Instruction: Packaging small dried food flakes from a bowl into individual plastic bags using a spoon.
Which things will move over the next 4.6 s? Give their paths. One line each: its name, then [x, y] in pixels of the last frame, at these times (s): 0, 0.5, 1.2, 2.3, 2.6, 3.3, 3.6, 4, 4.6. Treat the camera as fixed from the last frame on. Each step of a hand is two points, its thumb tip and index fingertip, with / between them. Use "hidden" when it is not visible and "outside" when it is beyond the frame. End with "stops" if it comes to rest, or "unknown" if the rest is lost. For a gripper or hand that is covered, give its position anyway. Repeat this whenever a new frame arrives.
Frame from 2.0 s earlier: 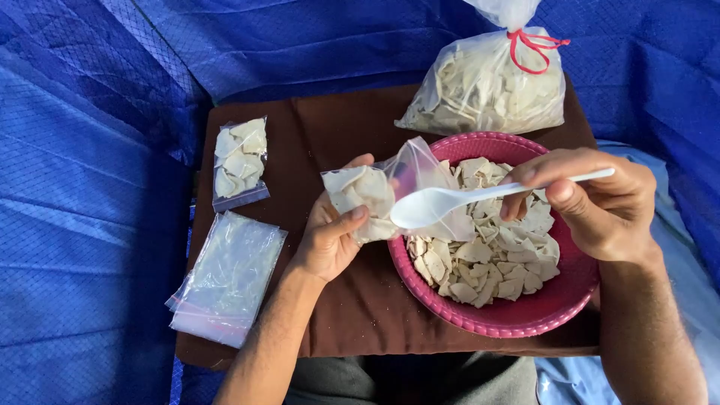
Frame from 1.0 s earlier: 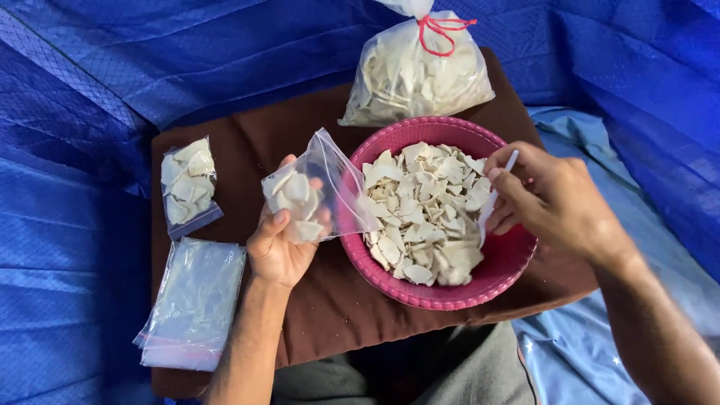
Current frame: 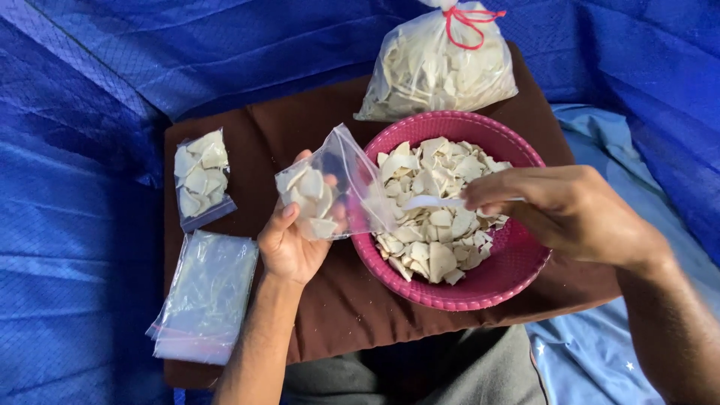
white plastic spoon: [456, 202] [446, 142] [533, 177] [488, 147] [465, 155] [486, 185] [492, 185] [462, 190] [463, 205]
right hand: [512, 198]/[477, 206] [474, 140]/[460, 139] [573, 169]/[551, 171] [510, 141]/[499, 141] [483, 149]/[468, 151] [520, 186]/[504, 175] [518, 179]/[511, 175] [490, 195]/[480, 190] [496, 185]/[480, 195]

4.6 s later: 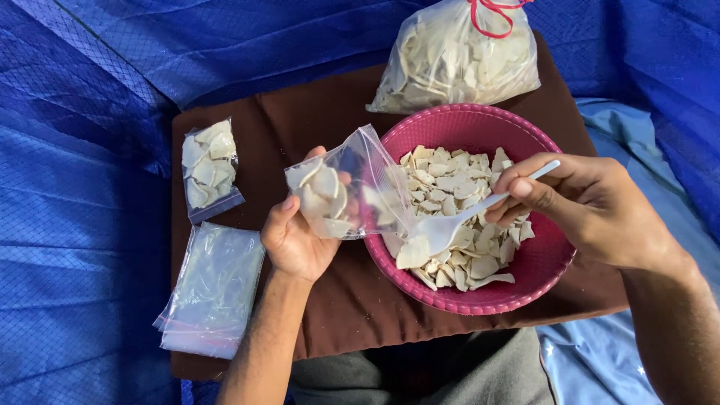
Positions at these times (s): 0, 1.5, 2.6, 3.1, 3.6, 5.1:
white plastic spoon: [478, 207] [452, 176] [527, 142] [541, 224] [546, 216] [540, 217]
clear zip bag partly filled with flakes: [345, 190] [361, 196] [351, 188] [340, 179] [341, 181] [346, 187]
left hand: [295, 200]/[323, 153] [320, 197]/[336, 154] [312, 190]/[327, 153] [293, 183]/[313, 152] stops
right hand: [515, 187]/[497, 197] [495, 178]/[478, 162] [608, 117]/[559, 137] [582, 232]/[561, 221] [607, 223]/[575, 223] [608, 202]/[579, 196]

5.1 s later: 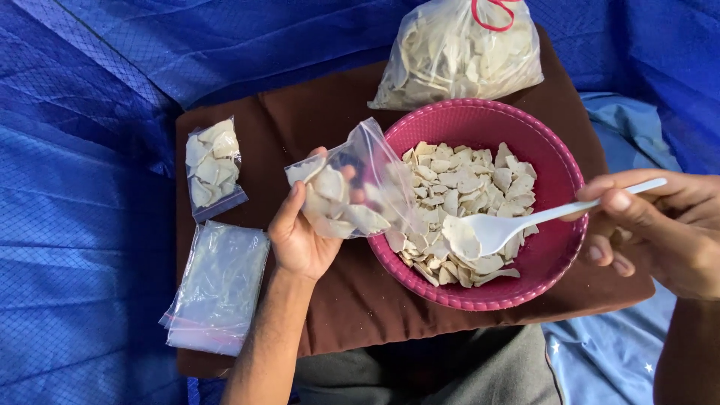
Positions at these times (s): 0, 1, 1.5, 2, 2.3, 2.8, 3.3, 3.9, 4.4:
white plastic spoon: [546, 215] [408, 169] [451, 158] [503, 301] [463, 269] [534, 212] [458, 287] [459, 226] [547, 206]
clear zip bag partly filled with flakes: [349, 187] [365, 196] [365, 196] [348, 187] [357, 195] stops
left hand: [299, 186]/[324, 153] [312, 186]/[338, 156] [311, 184]/[338, 154] [292, 179]/[325, 153] [296, 183]/[333, 157] stops
right hand: [616, 199]/[586, 193] [453, 169]/[435, 162] [509, 155]/[486, 144] [631, 302]/[607, 278] [500, 285]/[475, 269] [563, 216]/[566, 236] [471, 316]/[465, 292] [479, 250]/[476, 234] [581, 208]/[581, 199]

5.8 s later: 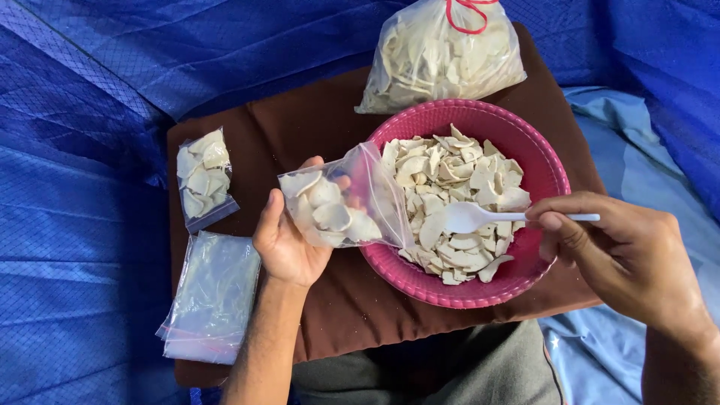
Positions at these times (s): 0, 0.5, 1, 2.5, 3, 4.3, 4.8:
white plastic spoon: [512, 216] [473, 233] [458, 236] [440, 248] [437, 248] [459, 246] [517, 213]
clear zip bag partly filled with flakes: [343, 202] [346, 204] [344, 204] [315, 214] [310, 274] [316, 305] [315, 302]
left hand: [275, 191]/[319, 161] [277, 194]/[323, 164] [274, 192]/[321, 164] [252, 208]/[292, 185] [240, 274]/[279, 249] [251, 302]/[289, 272] [252, 298]/[289, 268]
right hand: [551, 220]/[533, 218] [513, 247]/[493, 233] [489, 235]/[466, 235] [481, 263]/[462, 246] [471, 279]/[455, 255] [493, 252]/[471, 240] [573, 215]/[549, 203]

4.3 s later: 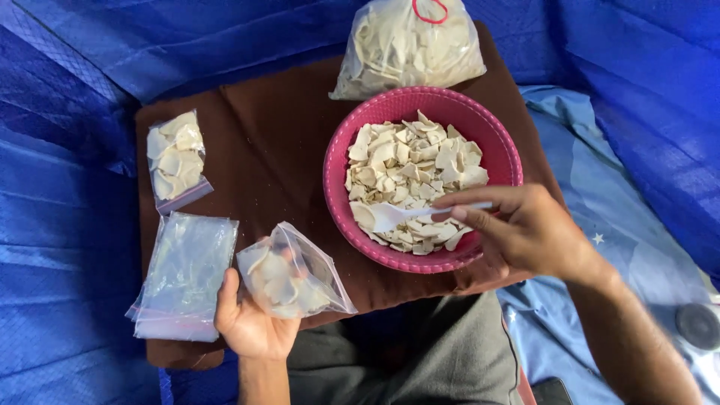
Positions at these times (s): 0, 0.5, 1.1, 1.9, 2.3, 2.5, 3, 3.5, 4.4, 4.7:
white plastic spoon: [424, 211] [474, 181] [470, 204] [353, 234] [363, 216] [355, 227] [362, 202] [419, 142] [411, 161] [431, 145]
clear zip bag partly filled with flakes: [292, 273] [291, 271] [315, 266] [344, 255] [331, 252] [331, 252] [332, 237] [307, 210] [306, 203] [304, 203]
left hand: [228, 270]/[265, 242] [229, 267]/[265, 239] [258, 260]/[289, 238] [286, 248]/[311, 235] [274, 248]/[308, 227] [275, 248]/[313, 226] [283, 231]/[317, 219] [266, 208]/[296, 190] [266, 195]/[297, 180] [262, 193]/[296, 180]
right hand: [453, 215]/[435, 207] [519, 179]/[501, 171] [529, 194]/[503, 189] [398, 243]/[381, 224] [411, 227]/[392, 216] [408, 239]/[379, 222] [410, 204]/[391, 190] [466, 115]/[459, 120] [424, 139]/[422, 147] [447, 116]/[447, 121]

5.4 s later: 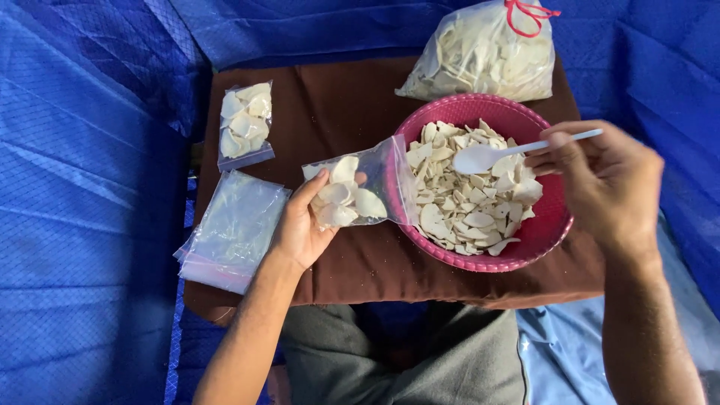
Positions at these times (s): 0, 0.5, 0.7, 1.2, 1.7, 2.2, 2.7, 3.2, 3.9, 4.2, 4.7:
white plastic spoon: [520, 149] [610, 173] [600, 189] [593, 209] [559, 223] [549, 217] [514, 212] [505, 216] [526, 151] [522, 96] [443, 93]
clear zip bag partly filled with flakes: [360, 187] [359, 195] [362, 194] [366, 181] [370, 181] [375, 179] [385, 177] [388, 173] [387, 156] [374, 149] [368, 147]
left hand: [325, 172]/[353, 166] [322, 180]/[348, 173] [325, 179]/[351, 174] [332, 169]/[356, 164] [339, 166]/[362, 162] [345, 164]/[371, 160] [351, 160]/[377, 154] [355, 153]/[380, 150] [353, 135]/[382, 134] [338, 130]/[367, 129] [334, 134]/[355, 130]
right hand: [551, 134]/[548, 135] [656, 162]/[641, 169] [633, 183]/[619, 185] [630, 190]/[616, 199] [601, 196]/[587, 215] [577, 202]/[565, 209] [548, 196]/[531, 208] [538, 204]/[523, 209] [570, 124]/[547, 135] [574, 57]/[559, 80] [467, 60]/[463, 89]

